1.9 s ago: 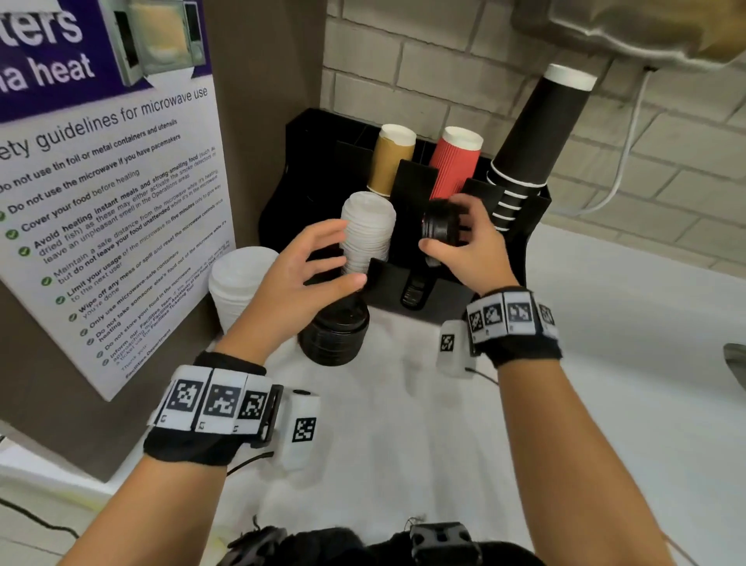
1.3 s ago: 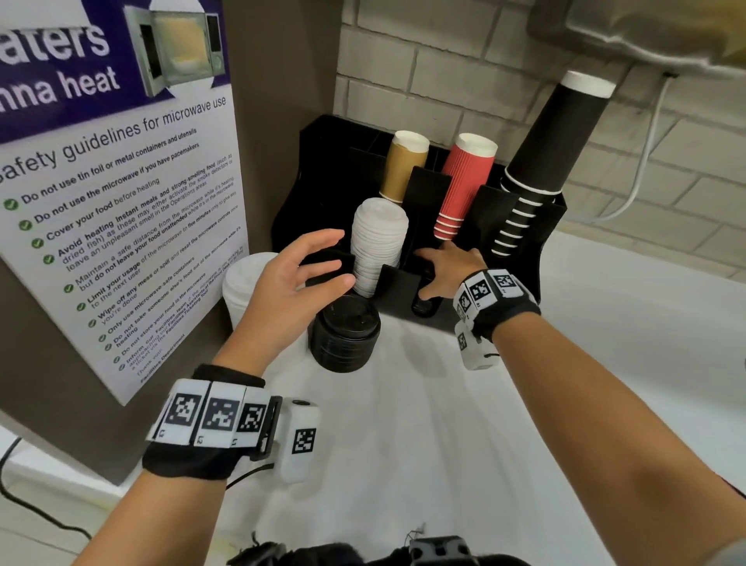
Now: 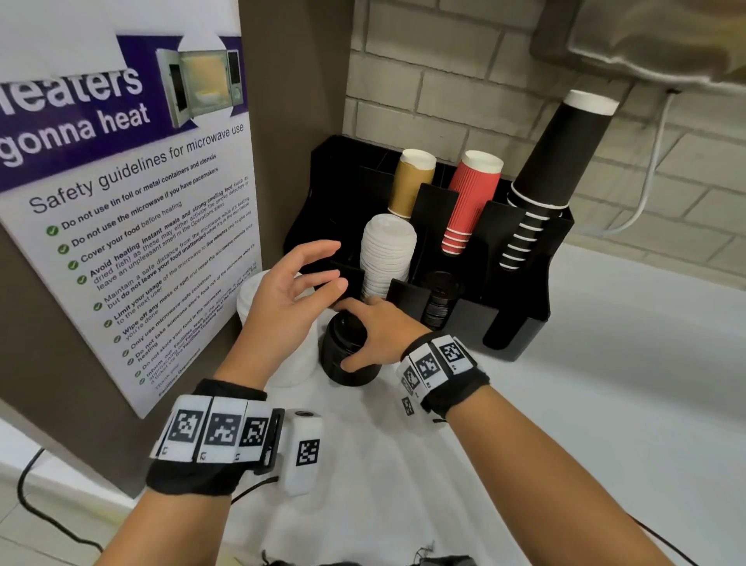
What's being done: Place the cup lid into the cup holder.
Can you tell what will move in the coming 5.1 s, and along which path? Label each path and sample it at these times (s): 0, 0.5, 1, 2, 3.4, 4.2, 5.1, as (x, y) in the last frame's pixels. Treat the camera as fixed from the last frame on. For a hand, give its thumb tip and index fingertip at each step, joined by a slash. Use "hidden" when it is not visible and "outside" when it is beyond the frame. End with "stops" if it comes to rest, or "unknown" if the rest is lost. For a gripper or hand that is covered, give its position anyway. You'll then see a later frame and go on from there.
stack of black lids: (346, 335) (406, 300) (427, 323) (429, 319) (432, 297) (443, 284) hidden
stack of black lids: hidden hidden hidden hidden (356, 344) (369, 301) (399, 302)
left hand: (342, 280)/(339, 242) (415, 349)/(388, 248) (426, 359)/(413, 269) (435, 362)/(412, 257) (357, 285)/(355, 255) (359, 290)/(346, 249) (421, 353)/(384, 252)
right hand: (341, 365)/(334, 305) (385, 315)/(393, 254) (412, 342)/(414, 266) (408, 337)/(420, 274) (428, 295)/(428, 262) (350, 324)/(357, 272) (389, 319)/(390, 259)

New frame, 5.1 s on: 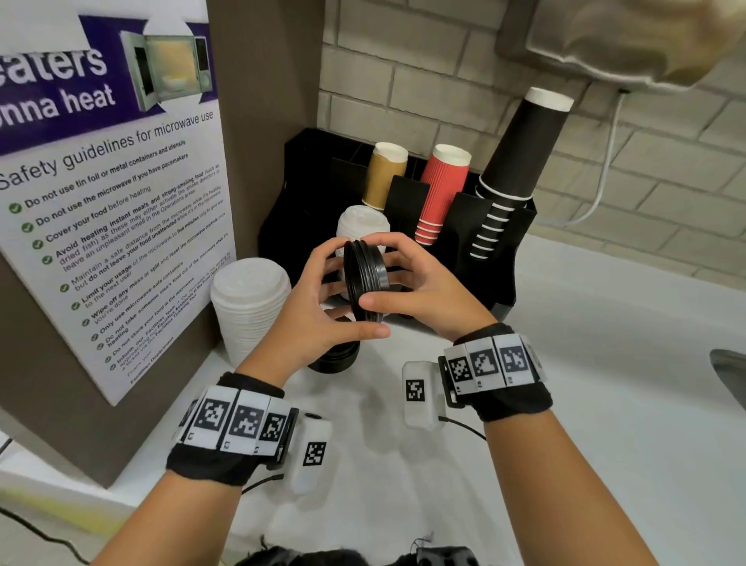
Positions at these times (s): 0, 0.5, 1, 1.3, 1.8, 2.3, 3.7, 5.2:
stack of black lids: (365, 279) (420, 245) (407, 279) (418, 260) (418, 260) (418, 260) hidden hidden
stack of black lids: hidden (327, 335) (327, 335) (327, 335) (320, 336) (366, 284) (415, 250) (421, 251)
stack of black lids: (335, 359) (335, 359) (335, 359) (335, 359) (335, 359) (335, 359) (335, 359) (363, 283)
left hand: (391, 333)/(355, 239) (329, 272)/(324, 241) (330, 272)/(326, 244) (329, 272)/(326, 243) (325, 276)/(321, 249) (381, 334)/(362, 243) (325, 277)/(320, 244) (380, 330)/(358, 245)
right hand: (360, 302)/(361, 245) (414, 271)/(421, 224) (407, 287)/(409, 245) (362, 292)/(355, 252) (323, 368)/(317, 309) (357, 316)/(360, 249) (413, 269)/(407, 232) (355, 313)/(355, 265)

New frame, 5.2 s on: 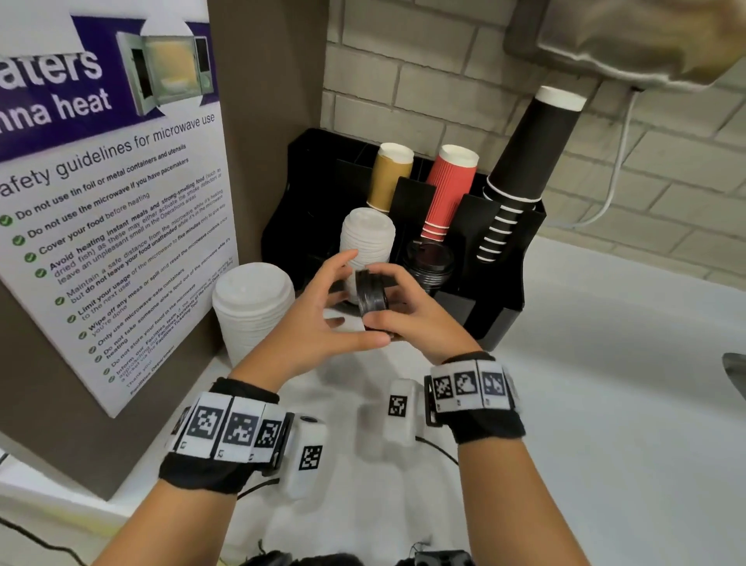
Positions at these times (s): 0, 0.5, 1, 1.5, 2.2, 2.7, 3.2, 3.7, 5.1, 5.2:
stack of black lids: (372, 299) (394, 301) (457, 227) (418, 254) (416, 254) (438, 249) stops
tall stack of white lids: (253, 307) (253, 307) (253, 307) (253, 307) (265, 297) (271, 312) (276, 300) (427, 325) (418, 353) (418, 353)
left hand: (387, 339)/(364, 250) (398, 347)/(384, 262) (362, 298)/(353, 249) (352, 293)/(347, 254) (313, 299)/(287, 251) (305, 306)/(279, 252) (305, 307)/(307, 262) (420, 315)/(438, 302) (431, 340)/(402, 245) (434, 342)/(406, 245)
right hand: (361, 321)/(361, 271) (383, 323)/(381, 267) (436, 241)/(457, 200) (414, 281)/(418, 229) (405, 266)/(414, 232) (396, 261)/(400, 237) (283, 340)/(302, 264) (399, 349)/(432, 282) (411, 312)/(407, 251) (410, 317)/(409, 253)

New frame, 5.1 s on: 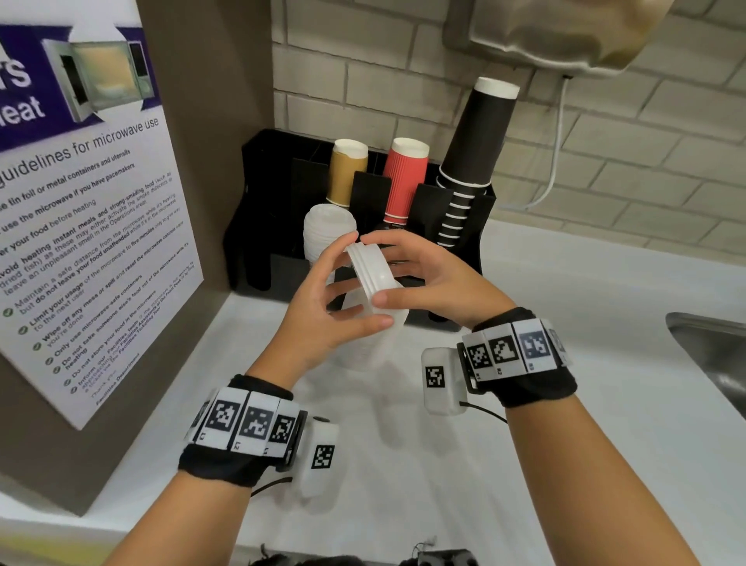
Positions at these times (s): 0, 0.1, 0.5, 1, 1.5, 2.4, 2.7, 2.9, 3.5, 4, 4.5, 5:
small bunch of white lids: (374, 278) (376, 278) (454, 235) (435, 275) (440, 306) (438, 300) (438, 296) (438, 296) (438, 296) (438, 296) hidden hidden
small bunch of white lids: hidden hidden (380, 296) (380, 296) (380, 296) (369, 274) (350, 271) (360, 278) (443, 231) (437, 268) (433, 290) (436, 289)
left hand: (390, 320)/(357, 234) (393, 322)/(361, 234) (357, 296)/(338, 236) (331, 289)/(330, 258) (319, 289)/(318, 261) (324, 296)/(318, 260) (373, 322)/(340, 241) (379, 333)/(351, 249) (336, 294)/(320, 249) (319, 285)/(318, 258) stops
right hand: (370, 296)/(362, 239) (370, 301)/(364, 241) (441, 247)/(461, 205) (438, 303)/(442, 260) (440, 303)/(438, 286) (352, 301)/(370, 249) (335, 297)/(347, 244) (352, 302)/(360, 250) (429, 244)/(451, 202) (443, 296)/(436, 252) (437, 319)/(427, 277) (352, 317)/(367, 265)

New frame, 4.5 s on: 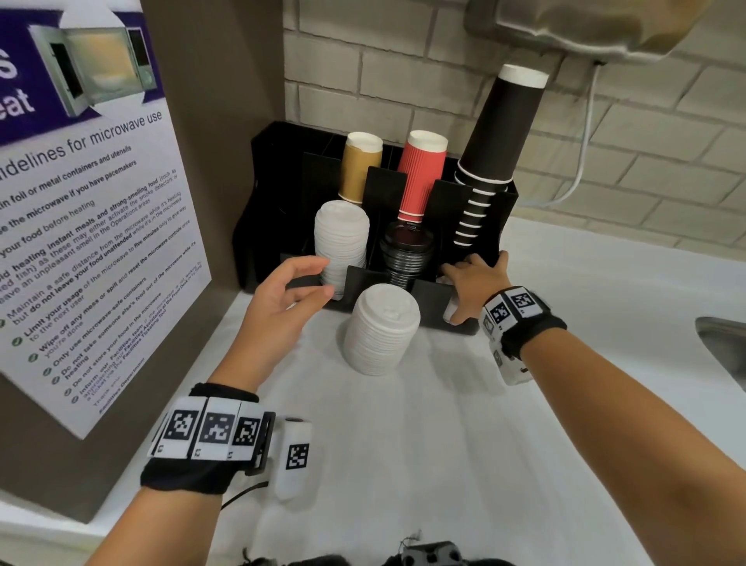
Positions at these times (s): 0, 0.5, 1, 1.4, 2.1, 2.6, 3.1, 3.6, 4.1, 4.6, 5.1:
small bunch of white lids: (387, 308) (381, 308) (385, 288) (376, 308) (404, 305) (461, 265) (452, 289) (461, 299) stops
small bunch of white lids: hidden hidden hidden hidden hidden (384, 316) (384, 316) (384, 316) (374, 317) (375, 313) (378, 285)
left hand: (330, 288)/(330, 260) (329, 286)/(328, 260) (338, 300)/(329, 263) (390, 347)/(371, 257) (398, 350)/(369, 251) (346, 305)/(335, 258) (345, 300)/(343, 267) (339, 300)/(338, 268) (336, 301)/(335, 269) (348, 300)/(348, 269) (383, 332)/(352, 249)
right hand: (452, 322)/(442, 277) (364, 321)/(380, 266) (367, 311)/(391, 246) (366, 326)/(377, 260) (388, 318)/(404, 253) (457, 289)/(456, 241) (447, 317)/(456, 272) (439, 269)/(436, 247) (361, 340)/(369, 284) (362, 338)/(368, 282) (363, 308)/(375, 250)

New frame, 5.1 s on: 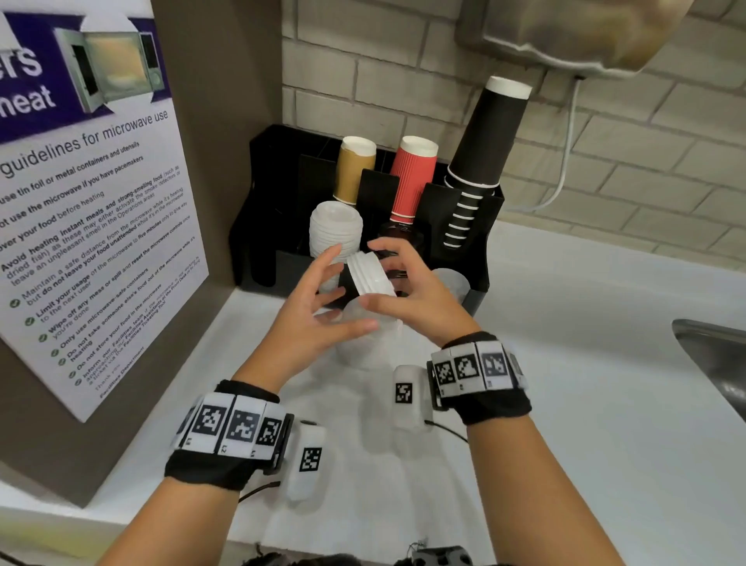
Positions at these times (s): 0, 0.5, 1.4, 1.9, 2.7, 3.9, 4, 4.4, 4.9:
small bunch of white lids: (371, 277) (381, 291) (443, 275) (446, 278) (446, 278) (446, 278) (446, 278) hidden hidden
small bunch of white lids: hidden hidden (373, 314) (373, 314) (369, 298) (430, 269) (465, 239) (449, 259) (443, 271)
left hand: (375, 322)/(346, 245) (391, 339)/(370, 251) (333, 291)/(329, 259) (330, 287)/(326, 257) (325, 296)/(321, 267) (381, 312)/(363, 248) (356, 292)/(343, 248) (336, 281)/(337, 253) (335, 283)/(336, 257)
right hand: (356, 301)/(368, 247) (366, 317)/(377, 256) (442, 302)/(435, 259) (444, 282)/(439, 237) (357, 325)/(359, 270) (412, 282)/(428, 236) (444, 252)/(470, 208) (446, 282)/(442, 235) (444, 304)/(440, 251)

